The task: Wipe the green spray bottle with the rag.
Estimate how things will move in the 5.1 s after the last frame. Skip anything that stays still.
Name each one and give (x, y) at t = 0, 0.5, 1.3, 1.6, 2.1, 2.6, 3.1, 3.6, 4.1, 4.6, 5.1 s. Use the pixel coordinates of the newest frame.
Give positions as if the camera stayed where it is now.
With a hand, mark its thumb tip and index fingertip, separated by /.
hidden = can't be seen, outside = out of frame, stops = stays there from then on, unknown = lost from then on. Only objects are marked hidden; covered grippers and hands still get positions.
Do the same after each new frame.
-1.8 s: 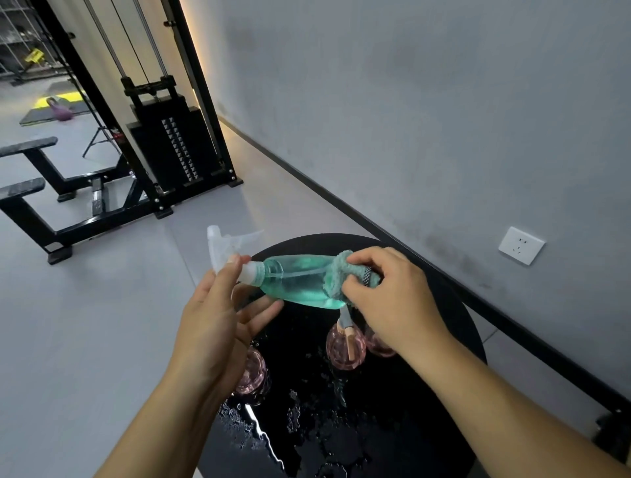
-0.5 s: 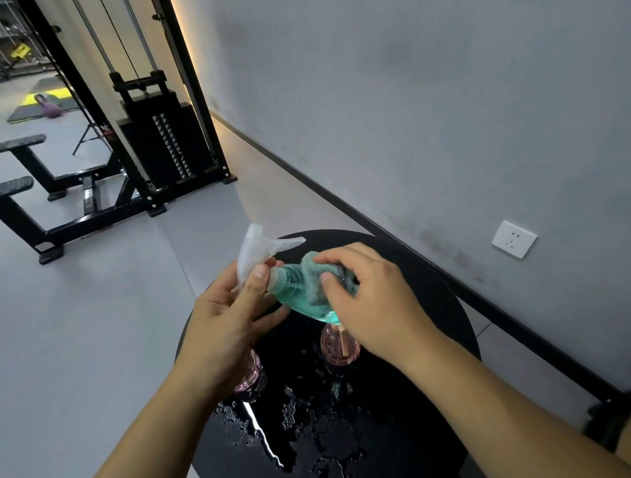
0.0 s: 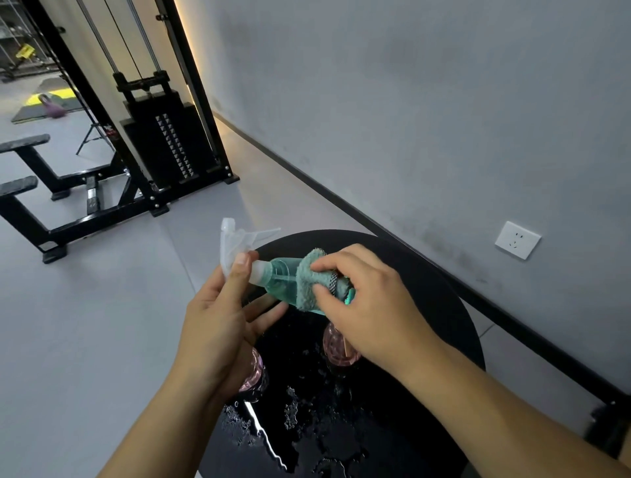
green spray bottle: (288, 280) (285, 280) (291, 276) (278, 270) (261, 269) (259, 286) (281, 299) (280, 293) (282, 289) (287, 278) (294, 283)
teal rag: (318, 280) (324, 281) (336, 276) (342, 277) (320, 292) (342, 276) (342, 284) (348, 290) (349, 285) (353, 283) (333, 268)
left hand: (245, 258)/(263, 257) (239, 256)/(255, 262) (243, 255)/(258, 262) (216, 248)/(235, 251) (215, 244)/(228, 258) (207, 254)/(231, 257) (241, 271)/(247, 271) (232, 271)/(244, 270) (229, 253)/(261, 256) (228, 250)/(259, 250) (255, 260)/(281, 252)
right hand: (320, 286)/(313, 270) (322, 289)/(322, 275) (335, 283)/(330, 271) (343, 276)/(341, 266) (320, 286)/(328, 271) (343, 268)/(349, 255) (340, 278)/(345, 265) (347, 276)/(349, 267) (348, 274)/(351, 266) (351, 273)/(355, 263) (338, 265)/(336, 247)

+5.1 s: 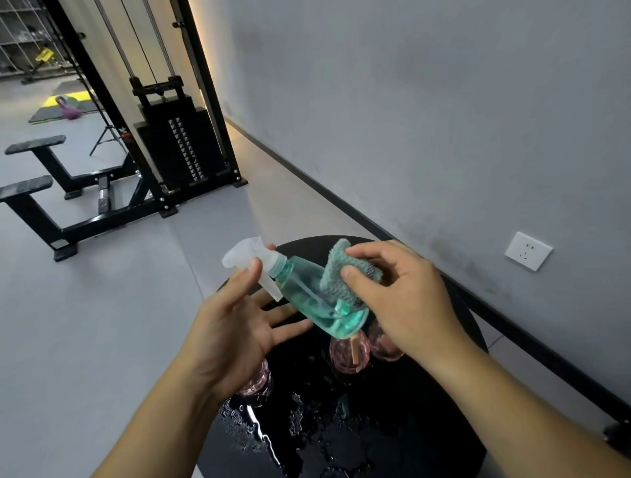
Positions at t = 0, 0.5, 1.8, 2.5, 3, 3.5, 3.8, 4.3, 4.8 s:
green spray bottle: (306, 289) (311, 291) (313, 281) (311, 277) (311, 284) (310, 290) (318, 299) (321, 298) (308, 288)
teal rag: (345, 275) (340, 287) (349, 280) (365, 276) (360, 283) (348, 289) (351, 290) stops
left hand: (268, 265)/(293, 257) (285, 276)/(299, 259) (286, 268)/(290, 251) (258, 263)/(281, 246) (262, 263)/(286, 252) (257, 258)/(282, 247) (274, 266)/(293, 249) (269, 263)/(287, 242) (254, 256)/(273, 238)
right hand: (350, 272)/(348, 255) (336, 285)/(329, 274) (347, 281)/(340, 270) (361, 276)/(355, 265) (353, 285)/(350, 278) (346, 281)/(340, 270) (348, 286)/(341, 280) (354, 285)/(349, 279) (349, 283)/(344, 274)

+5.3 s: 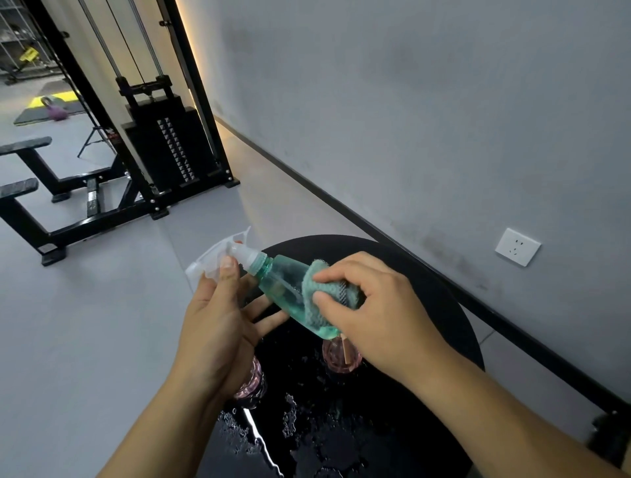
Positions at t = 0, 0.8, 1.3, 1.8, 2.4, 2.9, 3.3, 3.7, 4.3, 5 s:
green spray bottle: (286, 285) (271, 279) (265, 273) (260, 275) (303, 304) (319, 316) (301, 298) (282, 284) (271, 283) (271, 288)
teal rag: (326, 294) (330, 294) (314, 305) (315, 303) (338, 268) (340, 282) (334, 295) (332, 303) (331, 309) (361, 277)
left hand: (232, 257)/(252, 249) (207, 259)/(228, 259) (254, 262)/(240, 254) (246, 258)/(259, 255) (295, 293)/(306, 273) (309, 299)/(323, 279) (291, 285)/(311, 272) (269, 269)/(293, 269) (259, 264)/(285, 262) (263, 271)/(296, 277)
right hand: (321, 294)/(316, 284) (327, 295)/(326, 286) (314, 299)/(318, 288) (314, 297)/(315, 284) (342, 252)/(339, 236) (336, 268)/(333, 255) (331, 288)/(330, 276) (325, 298)/(323, 288) (324, 296)/(323, 286) (362, 263)/(363, 251)

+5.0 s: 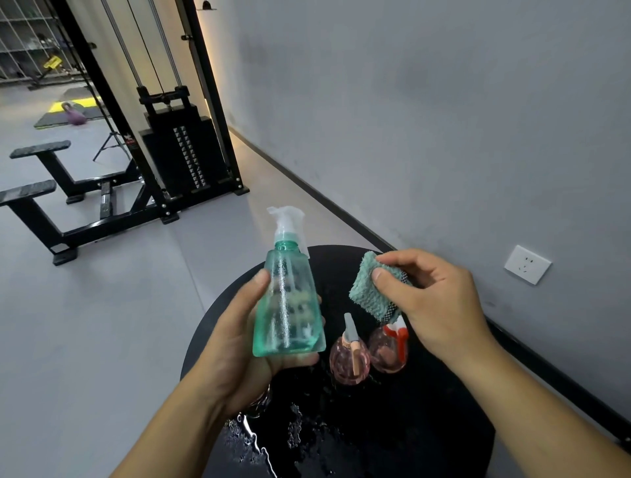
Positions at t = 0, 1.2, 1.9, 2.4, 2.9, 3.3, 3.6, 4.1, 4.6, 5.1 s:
green spray bottle: (289, 296) (326, 331) (324, 334) (321, 329) (319, 326) (322, 328) (312, 329) (311, 322) (308, 319) (293, 308)
teal rag: (376, 288) (371, 268) (374, 265) (385, 265) (371, 271) (379, 270) (365, 290) (364, 297) (364, 298) (381, 271)
left hand: (283, 278)/(312, 286) (337, 360)/(336, 307) (342, 362)/(337, 311) (337, 355)/(332, 302) (330, 349)/(333, 300) (330, 349)/(334, 303) (315, 342)/(321, 303) (315, 336)/(321, 302) (313, 337)/(311, 297) (301, 353)/(292, 286)
right hand: (377, 275)/(379, 262) (368, 271)/(360, 252) (374, 269)/(365, 251) (388, 261)/(380, 243) (372, 274)/(366, 254) (382, 267)/(377, 249) (368, 285)/(358, 270) (366, 289)/(356, 275) (366, 290)/(357, 278) (387, 260)/(384, 245)

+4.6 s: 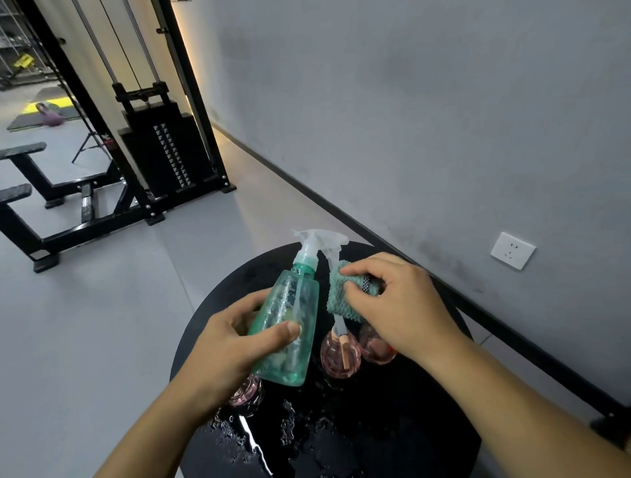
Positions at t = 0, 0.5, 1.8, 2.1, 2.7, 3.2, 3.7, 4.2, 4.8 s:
green spray bottle: (291, 315) (276, 305) (285, 315) (280, 315) (285, 316) (284, 316) (262, 306) (259, 304) (249, 293)
teal rag: (349, 292) (365, 263) (360, 271) (343, 282) (363, 271) (347, 282) (373, 270) (365, 273) (362, 274)
left hand: (296, 334)/(294, 293) (287, 350)/(275, 282) (279, 361)/(292, 288) (280, 363)/(292, 288) (281, 362)/(294, 290) (285, 362)/(293, 289) (269, 333)/(266, 267) (284, 326)/(251, 272) (239, 292)/(261, 288)
right hand: (351, 283)/(341, 272) (370, 251)/(367, 237) (366, 263)/(353, 250) (350, 278)/(336, 264) (367, 265)/(354, 252) (353, 280)/(342, 267) (380, 254)/(372, 242) (373, 260)/(363, 249) (370, 264)/(360, 251)

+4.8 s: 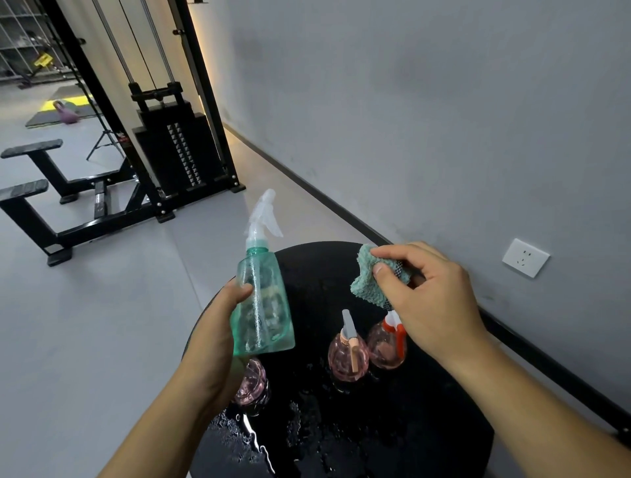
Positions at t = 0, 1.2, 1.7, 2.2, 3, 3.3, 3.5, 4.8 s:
green spray bottle: (261, 293) (282, 292) (323, 316) (325, 331) (323, 335) (323, 334) (324, 338) (325, 342)
teal rag: (376, 277) (378, 277) (385, 263) (378, 271) (381, 272) (383, 274) (376, 279) (368, 277)
left hand: (252, 291)/(273, 288) (286, 300)/(295, 289) (318, 343)/(318, 289) (324, 357)/(321, 295) (327, 367)/(323, 304) (329, 365)/(321, 302) (321, 363)/(322, 306) (326, 372)/(327, 311)
right hand: (383, 267)/(374, 254) (385, 268)/(375, 254) (391, 252)/(387, 236) (380, 272)/(368, 258) (380, 274)/(369, 263) (384, 273)/(370, 261) (378, 281)/(366, 270) (371, 279)/(360, 268)

